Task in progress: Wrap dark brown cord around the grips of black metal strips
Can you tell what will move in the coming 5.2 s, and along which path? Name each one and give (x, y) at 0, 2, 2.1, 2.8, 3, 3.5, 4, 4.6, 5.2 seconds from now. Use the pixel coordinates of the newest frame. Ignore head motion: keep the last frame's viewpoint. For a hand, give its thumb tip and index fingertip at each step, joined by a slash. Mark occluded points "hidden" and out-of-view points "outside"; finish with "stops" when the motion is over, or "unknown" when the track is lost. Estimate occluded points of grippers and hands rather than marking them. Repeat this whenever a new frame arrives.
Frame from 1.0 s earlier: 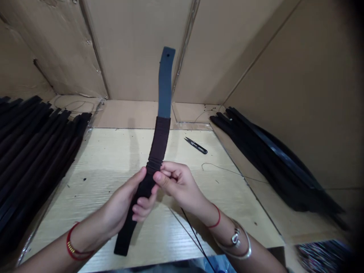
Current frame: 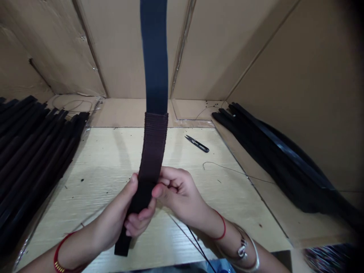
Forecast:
curved black metal strip with cord-wrapped grip: (152, 154) (121, 139) (122, 140) (141, 145) (144, 146) (162, 151) (160, 149) (159, 144) (170, 145)
dark brown cord: (192, 234) hidden (156, 196) (172, 218) (172, 214) (170, 212) (168, 212) (169, 213) (169, 216)
left hand: (139, 173)/(147, 209) (116, 154)/(118, 195) (122, 156)/(122, 192) (141, 162)/(136, 185) (145, 165)/(138, 185) (148, 171)/(146, 193) (145, 166)/(150, 190) (147, 167)/(147, 189) (139, 160)/(149, 190)

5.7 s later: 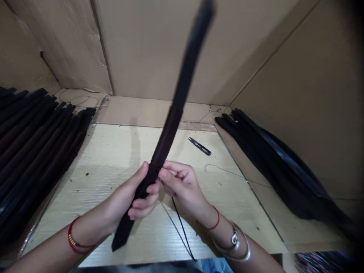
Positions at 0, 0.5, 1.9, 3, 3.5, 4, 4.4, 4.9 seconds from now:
curved black metal strip with cord-wrapped grip: (166, 140) (169, 142) (173, 146) (167, 152) (185, 141) (184, 146) (199, 139) (185, 143)
dark brown cord: (177, 212) (176, 214) (186, 222) (182, 213) (184, 207) (185, 210) (187, 209) (183, 205)
left hand: (154, 164)/(156, 193) (158, 166)/(154, 188) (154, 169)/(149, 203) (153, 165)/(161, 202) (161, 174)/(155, 194) (156, 172)/(157, 207) (166, 180)/(157, 196) (163, 179)/(157, 188)
right hand: (158, 170)/(153, 174) (159, 170)/(153, 175) (158, 178)/(158, 184) (164, 170)/(162, 186) (171, 162)/(168, 166) (173, 166)/(161, 157) (174, 165)/(165, 161) (173, 161)/(162, 163)

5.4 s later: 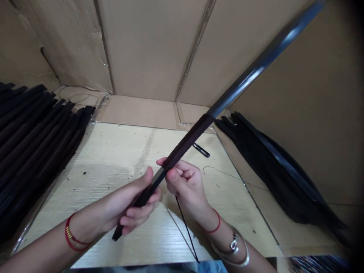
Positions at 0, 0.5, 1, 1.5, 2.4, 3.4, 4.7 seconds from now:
curved black metal strip with cord-wrapped grip: (187, 143) (187, 145) (183, 144) (188, 145) (173, 150) (159, 158) (183, 149)
dark brown cord: (181, 212) (184, 210) (180, 210) (183, 213) (179, 212) (180, 219) (182, 213)
left hand: (157, 170)/(155, 199) (166, 185)/(154, 191) (158, 173)/(160, 189) (162, 180)/(158, 194) (152, 168)/(158, 194) (151, 169)/(157, 208) (158, 174)/(157, 201)
right hand: (168, 168)/(160, 164) (168, 165)/(160, 162) (170, 161)/(168, 173) (166, 167)/(160, 164) (165, 165)/(162, 174) (156, 176)/(160, 192) (165, 173)/(159, 168)

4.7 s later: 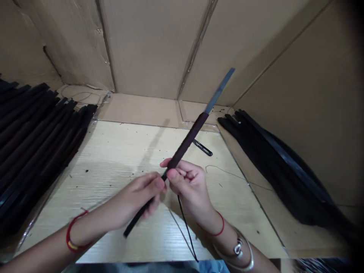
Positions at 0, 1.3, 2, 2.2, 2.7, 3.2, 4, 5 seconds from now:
curved black metal strip with cord-wrapped grip: (184, 147) (172, 140) (182, 142) (179, 143) (176, 139) (175, 143) (182, 146) (173, 144)
left hand: (158, 172)/(158, 199) (160, 170)/(162, 188) (153, 163)/(153, 183) (151, 160)/(157, 187) (162, 173)/(155, 187) (161, 173)/(158, 190) (154, 162)/(156, 189) (157, 163)/(154, 187)
right hand: (166, 171)/(160, 166) (167, 160)/(165, 174) (165, 163)/(159, 165) (163, 166)/(155, 163) (164, 162)/(158, 160) (167, 163)/(155, 159) (162, 166)/(157, 166) (164, 163)/(155, 163)

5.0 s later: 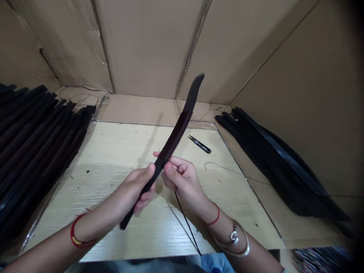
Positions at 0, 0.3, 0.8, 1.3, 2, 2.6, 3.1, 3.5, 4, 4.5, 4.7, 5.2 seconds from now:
curved black metal strip with cord-wrapped grip: (172, 143) (171, 141) (174, 138) (158, 139) (172, 146) (172, 145) (174, 145) (175, 140) (167, 140) (160, 145) (155, 147) (157, 149)
dark brown cord: (180, 206) (181, 205) (186, 221) (187, 218) (188, 218) (185, 214) (183, 215) (187, 227) (185, 219) (186, 217) (184, 219) (183, 214)
left hand: (157, 161)/(155, 185) (157, 164)/(158, 181) (159, 165)/(162, 188) (155, 163)/(156, 180) (161, 182)/(163, 191) (153, 168)/(155, 190) (151, 163)/(159, 193) (156, 166)/(162, 199) (154, 171)/(146, 194) (153, 169)/(143, 192) (152, 167)/(142, 192) (152, 160)/(153, 202)
right hand: (164, 161)/(155, 162) (163, 162)/(156, 164) (157, 168)/(150, 160) (159, 166)/(153, 163) (164, 169)/(154, 171) (157, 175)/(167, 181) (160, 174)/(156, 171) (161, 174)/(153, 179) (155, 180)/(140, 168) (156, 173)/(154, 173) (154, 174)/(156, 178) (159, 169)/(162, 172)

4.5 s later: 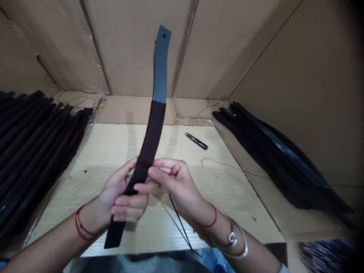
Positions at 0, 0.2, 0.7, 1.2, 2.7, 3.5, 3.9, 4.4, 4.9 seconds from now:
curved black metal strip with cord-wrapped grip: (151, 142) (146, 144) (149, 146) (155, 133) (101, 102) outside (108, 105) (134, 118) (144, 131)
dark brown cord: (175, 210) (173, 212) (172, 207) (173, 199) (177, 191) (156, 135) (155, 176) (162, 183) (164, 189)
left hand: (145, 165)/(135, 188) (144, 163)/(134, 188) (145, 157)/(145, 197) (140, 154)/(159, 186) (108, 122)/(122, 125) (63, 40)/(100, 54) (116, 114)/(126, 119) (140, 130)/(145, 134) (150, 137)/(152, 145)
right hand: (146, 168)/(146, 169) (145, 170)/(148, 174) (150, 164)/(153, 168) (152, 160)/(154, 161) (159, 157)/(161, 177) unknown

